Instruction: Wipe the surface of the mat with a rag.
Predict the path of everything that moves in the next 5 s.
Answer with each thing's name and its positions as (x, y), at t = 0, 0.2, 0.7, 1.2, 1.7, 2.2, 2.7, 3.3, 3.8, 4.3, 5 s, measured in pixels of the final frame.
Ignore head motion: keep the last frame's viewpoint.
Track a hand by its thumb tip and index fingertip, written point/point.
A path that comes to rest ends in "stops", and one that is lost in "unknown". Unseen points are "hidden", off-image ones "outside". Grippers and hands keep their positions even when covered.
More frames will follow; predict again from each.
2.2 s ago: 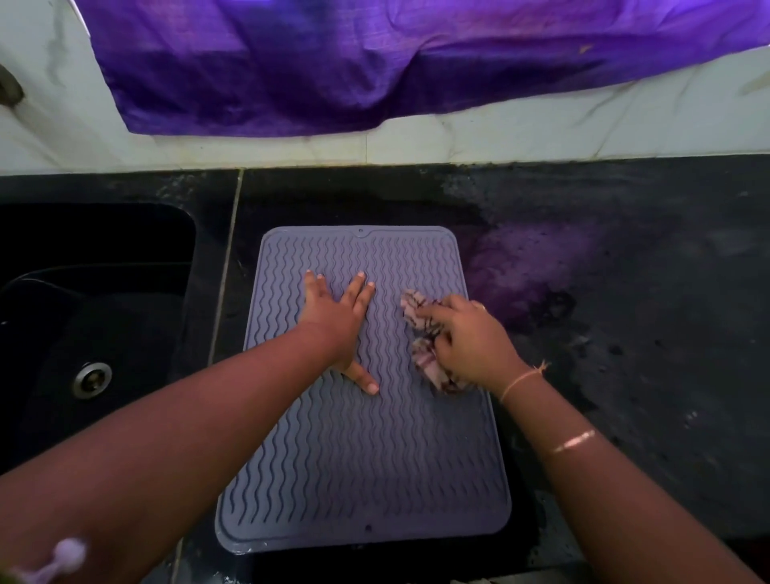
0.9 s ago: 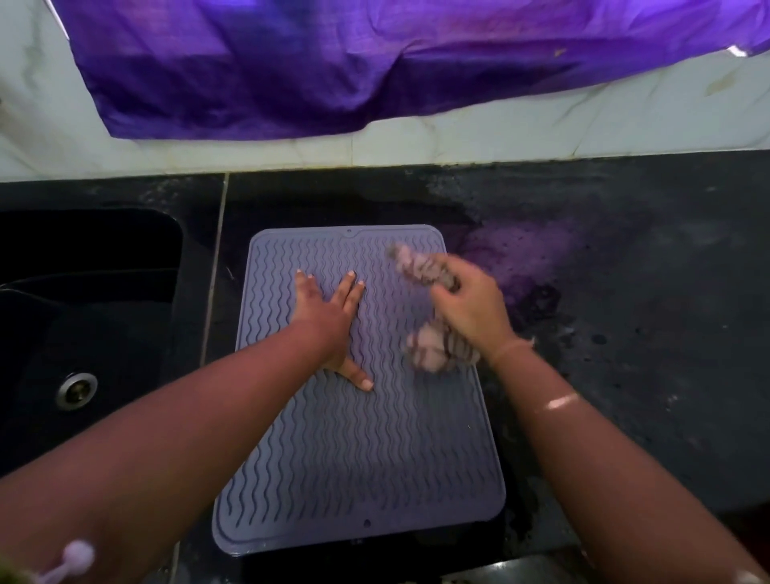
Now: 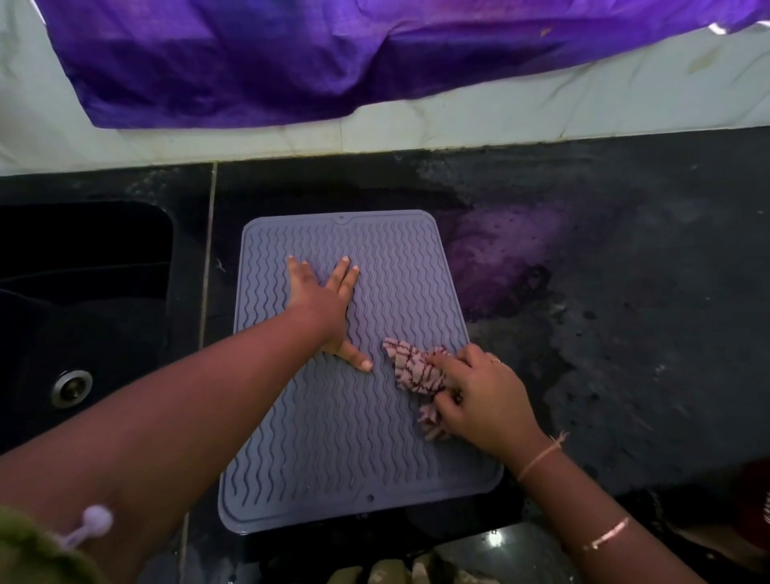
checkered cloth rag: (423, 382) (446, 345) (420, 324) (413, 355) (423, 361) (424, 393) (404, 383) (433, 362) (440, 474) (422, 445) (451, 463)
left hand: (374, 364)/(354, 259) (373, 362)/(352, 266) (366, 378)/(354, 308) (368, 400)/(351, 307) stops
right hand: (442, 393)/(432, 361) (447, 333)/(438, 304) (451, 337)/(409, 325) (406, 338)/(402, 305) (434, 328)/(425, 304) (443, 385)/(441, 361) (391, 364)/(410, 352) (440, 382)/(454, 354) (436, 500)/(459, 448) (417, 461)/(439, 412) (443, 472)/(460, 443)

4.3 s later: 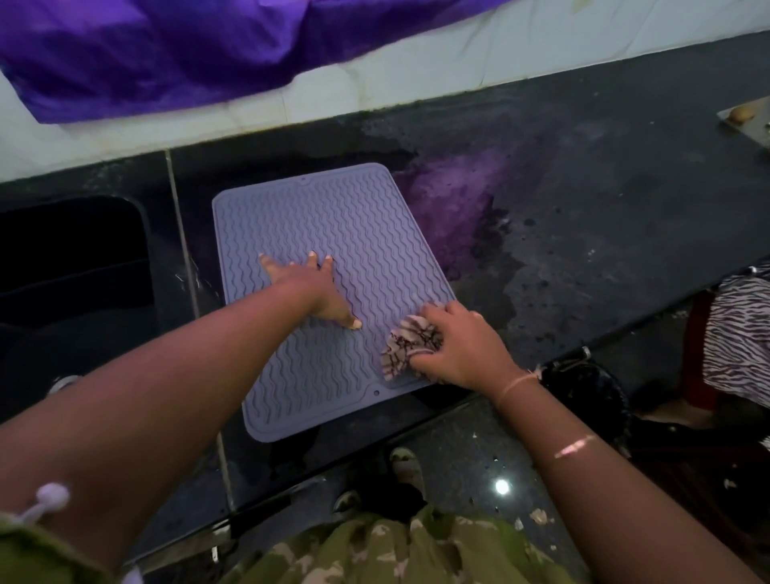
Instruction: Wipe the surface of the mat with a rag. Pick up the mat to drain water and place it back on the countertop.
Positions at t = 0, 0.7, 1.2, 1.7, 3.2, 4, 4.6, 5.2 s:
checkered cloth rag: (411, 344) (438, 350) (377, 387) (436, 300) (464, 169) (474, 182) (493, 196) (457, 238)
left hand: (359, 319)/(328, 251) (359, 320)/(327, 254) (359, 321)/(324, 254) (350, 318)/(311, 264) (461, 160)/(453, 150) (475, 165)/(419, 95) (471, 175)/(474, 174) (441, 221)/(427, 210)
right hand: (410, 356)/(420, 317) (432, 357)/(442, 335) (371, 392)/(385, 373) (441, 271)/(409, 280) (500, 155)/(478, 168) (497, 157)/(502, 152) (513, 169)/(517, 168) (462, 213)/(467, 208)

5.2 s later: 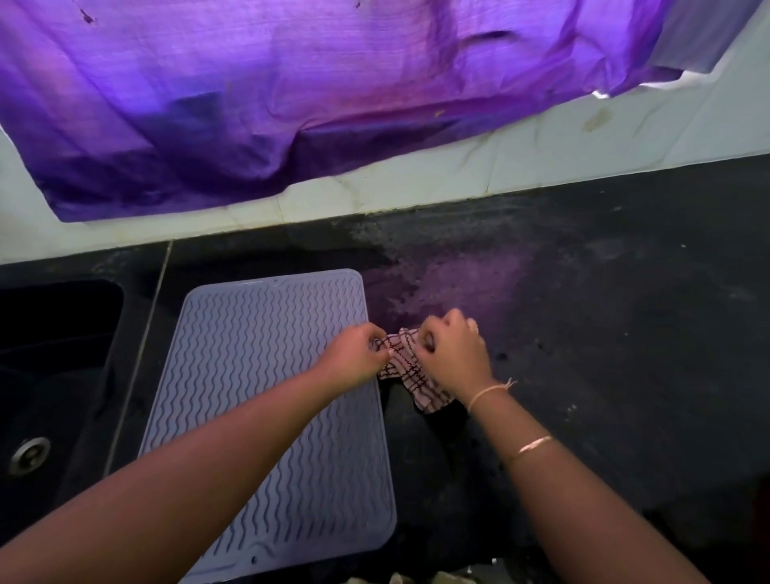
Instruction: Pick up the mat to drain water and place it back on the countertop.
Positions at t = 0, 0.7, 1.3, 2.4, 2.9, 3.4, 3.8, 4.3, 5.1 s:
grey silicone drying mat: (267, 403) (267, 403) (267, 403) (230, 258) (155, 114) (168, 126) (168, 124) (189, 158) (180, 131)
checkered cloth rag: (411, 365) (432, 358) stops
left hand: (391, 347)/(384, 330) (256, 461)/(253, 451) (222, 568)/(226, 524) (75, 195)/(83, 194) outside outside outside outside outside
right hand: (415, 342)/(424, 335) (301, 434)/(302, 409) (250, 538)/(255, 517) (244, 173)/(240, 175) outside outside outside outside/(219, 4) outside

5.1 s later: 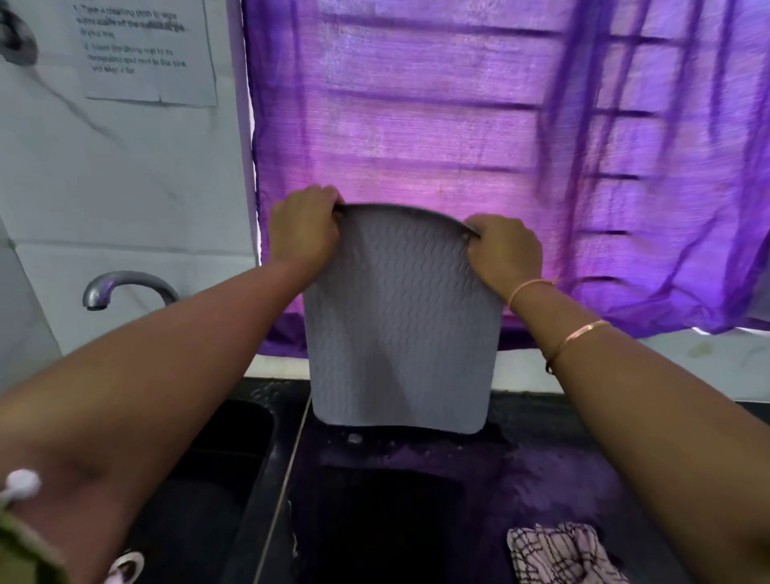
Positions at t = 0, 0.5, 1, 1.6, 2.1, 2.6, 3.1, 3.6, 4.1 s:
grey silicone drying mat: (402, 321) (394, 318) (397, 341) (373, 580) outside outside outside outside outside
left hand: (328, 205)/(336, 197) (322, 207)/(328, 198) (316, 223)/(327, 219) (292, 551)/(305, 540) outside outside outside outside outside
right hand: (476, 238)/(469, 239) (475, 240)/(476, 250) (472, 250)/(458, 250) (494, 574)/(470, 526) outside outside outside outside outside

